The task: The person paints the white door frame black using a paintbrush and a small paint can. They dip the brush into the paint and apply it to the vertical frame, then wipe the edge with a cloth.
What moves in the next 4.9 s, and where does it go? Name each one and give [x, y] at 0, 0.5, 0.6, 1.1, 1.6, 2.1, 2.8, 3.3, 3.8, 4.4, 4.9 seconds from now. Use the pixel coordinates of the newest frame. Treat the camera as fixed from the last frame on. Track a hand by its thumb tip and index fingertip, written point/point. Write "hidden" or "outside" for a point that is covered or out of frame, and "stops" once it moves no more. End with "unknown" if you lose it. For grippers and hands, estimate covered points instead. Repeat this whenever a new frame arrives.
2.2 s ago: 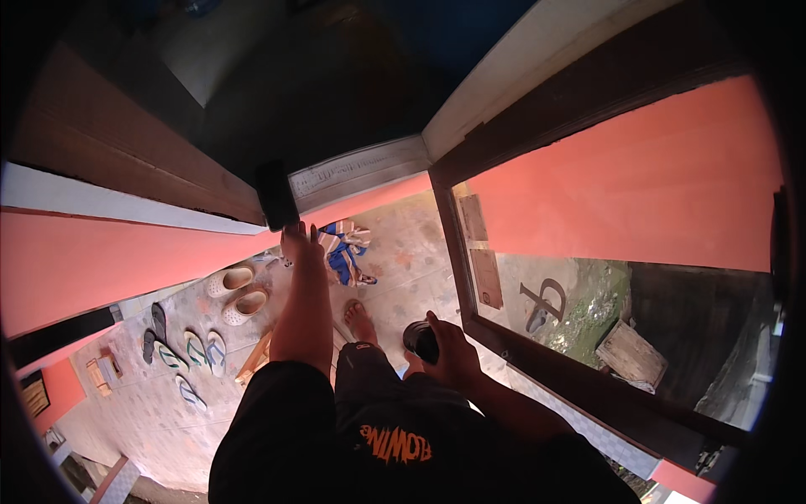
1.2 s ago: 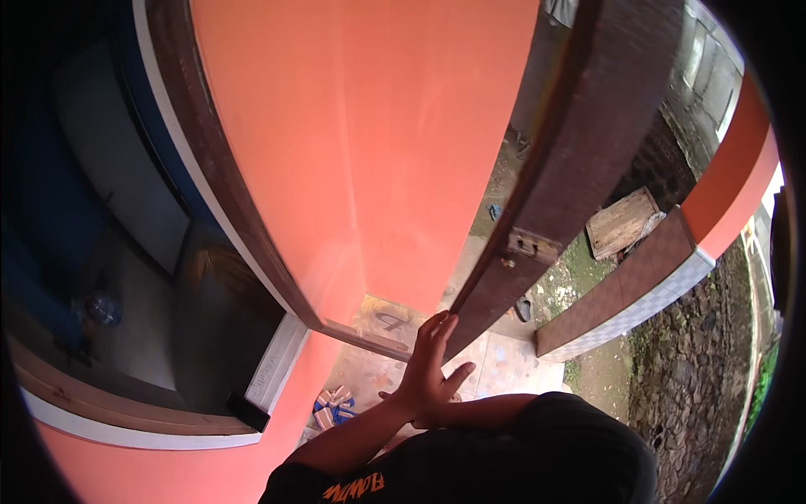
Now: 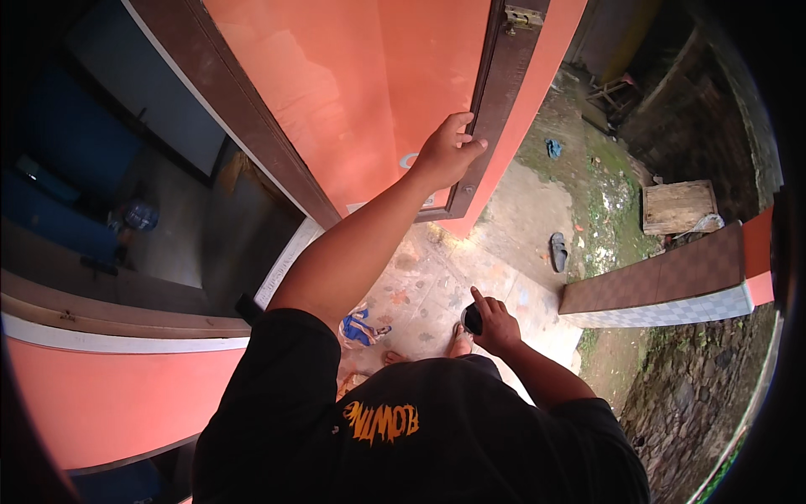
brown-framed glass window sash: [365, 88] [383, 56] stops
small black paint can: [474, 319] [477, 304] [479, 303] [448, 292] [412, 300] [389, 310] [364, 308] [358, 300] [361, 292] [350, 288] [403, 259]
paintbrush with red-tipped handle: hidden hidden hidden hidden hidden hidden [388, 303] [366, 306] [404, 231] [452, 216] [598, 325]
left hand: [485, 144]/[468, 119] [404, 209]/[400, 197] [411, 258]/[404, 246] [460, 317]/[435, 266] [442, 320]/[406, 269] [425, 319]/[378, 274] [397, 333]/[337, 289] [386, 334]/[332, 280] [388, 328]/[334, 269] [382, 319]/[349, 266] [406, 296]/[411, 242]
right hand: [477, 336]/[474, 289] [481, 322]/[475, 272] [485, 320]/[473, 272] [462, 314]/[430, 261] [426, 326]/[380, 269] [402, 333]/[340, 282] [367, 317]/[345, 208] [414, 341]/[384, 326] [466, 234]/[434, 221] [521, 226]/[492, 218] [604, 349]/[599, 346]

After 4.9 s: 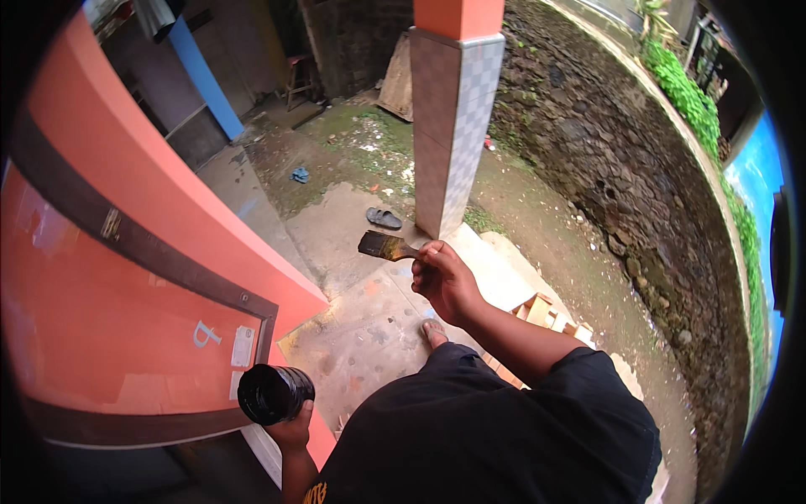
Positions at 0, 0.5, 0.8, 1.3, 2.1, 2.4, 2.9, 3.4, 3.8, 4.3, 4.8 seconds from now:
small black paint can: [273, 393] [348, 262] [416, 192] [477, 142] [561, 121] [562, 120] [525, 117] [520, 114] [518, 109] [515, 91] [518, 92]
paintbrush with red-tipped handle: [401, 251] [524, 222] [575, 240] [597, 274] [602, 317] [626, 225] [568, 71] [560, 104] [554, 126] [546, 149] [569, 118]
left hand: [305, 404]/[263, 381] [376, 281]/[346, 246] [439, 214]/[412, 180] [486, 163]/[478, 137] [570, 139]/[563, 122] [573, 135]/[561, 118] [539, 127]/[516, 108] [533, 119]/[507, 109] [531, 111]/[502, 108] [526, 96]/[502, 88] [533, 97]/[504, 89]
right hand: [428, 251]/[424, 254] [531, 225]/[522, 227] [567, 247]/[571, 246] [583, 278]/[594, 286] [594, 324]/[600, 323] [627, 233]/[628, 232] [574, 80]/[573, 79] unknown

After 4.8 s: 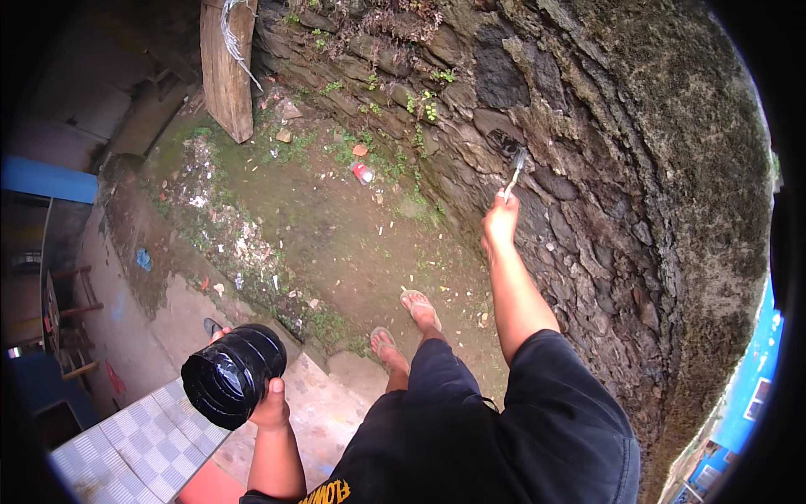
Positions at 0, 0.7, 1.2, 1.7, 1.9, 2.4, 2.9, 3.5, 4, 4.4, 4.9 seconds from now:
small black paint can: [233, 374] [237, 391] [243, 392] [250, 397] [249, 401] [248, 409] [249, 405] [253, 408] [268, 430] [289, 452] [291, 474]
paintbrush with red-tipped handle: [514, 176] [472, 125] [499, 148] [510, 150] [490, 161] [492, 174] [465, 138] [460, 142] [384, 175] [325, 223] [246, 224]
left hand: [279, 385]/[207, 344] [281, 400]/[211, 364] [287, 401]/[215, 364] [295, 408]/[222, 369] unknown
right hand: [499, 190]/[496, 191] [454, 125]/[452, 127] [487, 161]/[485, 166] [498, 160]/[495, 167] [480, 171]/[477, 178] [474, 187]/[472, 190] [446, 145]/[446, 145] [449, 153]/[440, 150] [405, 191]/[367, 198] [353, 244]/[312, 235] [283, 232]/[252, 255]

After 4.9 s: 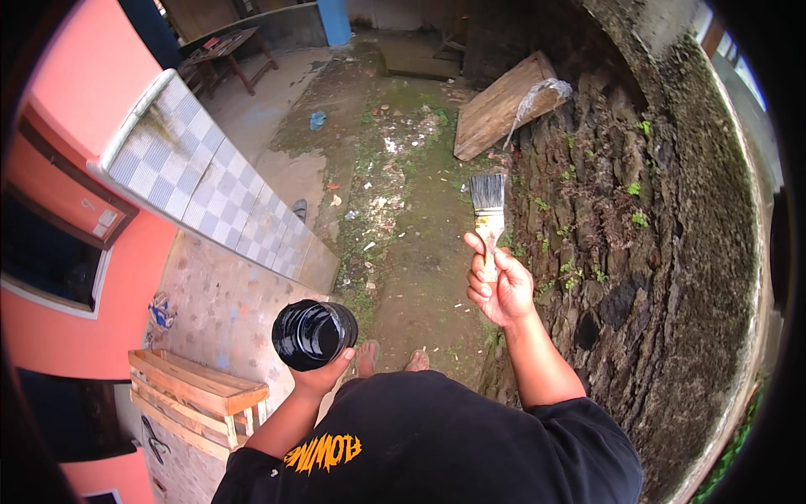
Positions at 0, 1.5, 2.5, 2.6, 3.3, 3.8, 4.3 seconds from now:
small black paint can: [314, 334] [154, 387] [88, 274] [84, 269] [75, 275] [76, 287] [74, 286]
paintbrush with red-tipped handle: [489, 227] [188, 324] [86, 261] [85, 258] [69, 268] [58, 285] [75, 253]
left hand: [352, 351]/[312, 310] [168, 384]/[144, 387] [95, 275]/[85, 280] [90, 272]/[82, 274] [72, 296]/[78, 281] [75, 306]/[78, 289] [72, 306]/[75, 291]
right hand: [500, 251]/[468, 237] [187, 328]/[192, 325] [87, 253]/[90, 256] [88, 252]/[91, 251] [78, 275]/[75, 263] [57, 276]/[62, 283] [74, 251]/[79, 247]

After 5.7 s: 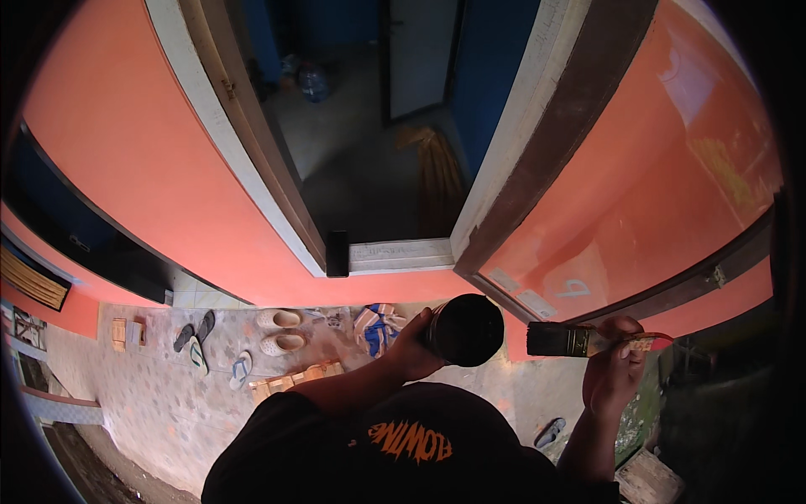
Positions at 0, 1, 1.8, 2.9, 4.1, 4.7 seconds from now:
small black paint can: [463, 331] [470, 336] [480, 328] [490, 310] [492, 306] [488, 312]
paintbrush with red-tipped handle: [592, 341] [556, 331] [541, 309] [563, 289] [558, 293] [561, 301]
left hand: [419, 305]/[463, 309] [430, 303]/[474, 310] [441, 287]/[489, 303] [444, 282]/[485, 292] [448, 282]/[484, 292] [442, 278]/[486, 294]
right hand: [624, 352]/[621, 319] [569, 352]/[574, 315] [516, 323]/[523, 299] [596, 278]/[584, 266] [591, 285]/[578, 273] [568, 303]/[568, 285]

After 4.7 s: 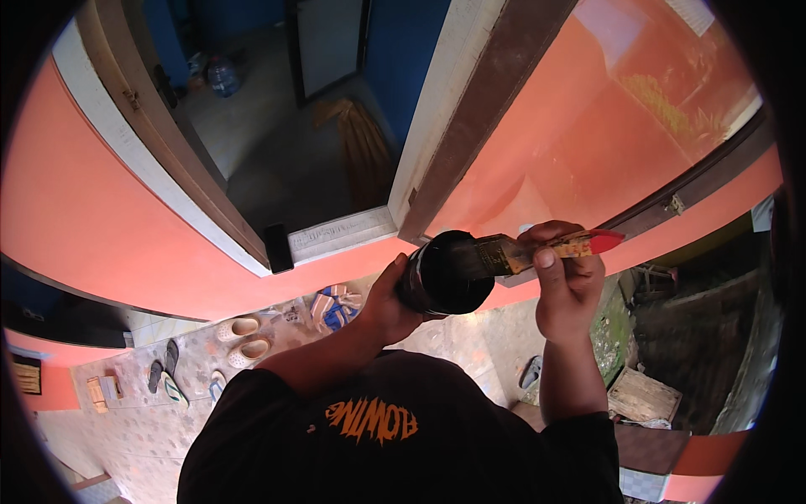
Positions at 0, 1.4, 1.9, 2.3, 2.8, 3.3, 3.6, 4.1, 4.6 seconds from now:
small black paint can: [447, 273] [493, 270] [462, 238] [415, 205] [423, 182] [415, 170] [411, 172] [409, 175] [402, 172]
paintbrush with red-tipped handle: [529, 252] [556, 271] [545, 199] [454, 155] [498, 154] [597, 46] [537, 73] outside [515, 99]
left hand: [393, 250]/[441, 255] [454, 259]/[493, 264] [419, 224]/[456, 229] [381, 182]/[412, 195] [386, 157]/[423, 175] [385, 148]/[426, 167] [380, 151]/[422, 170] [378, 151]/[419, 169] [372, 149]/[416, 167]
right hand: [537, 252]/[532, 234] [540, 281]/[549, 262] [539, 201]/[532, 196] [457, 146]/[450, 148] [529, 163]/[529, 154] [585, 70]/[614, 64] [533, 95]/[531, 87] outside [513, 113]/[513, 107]

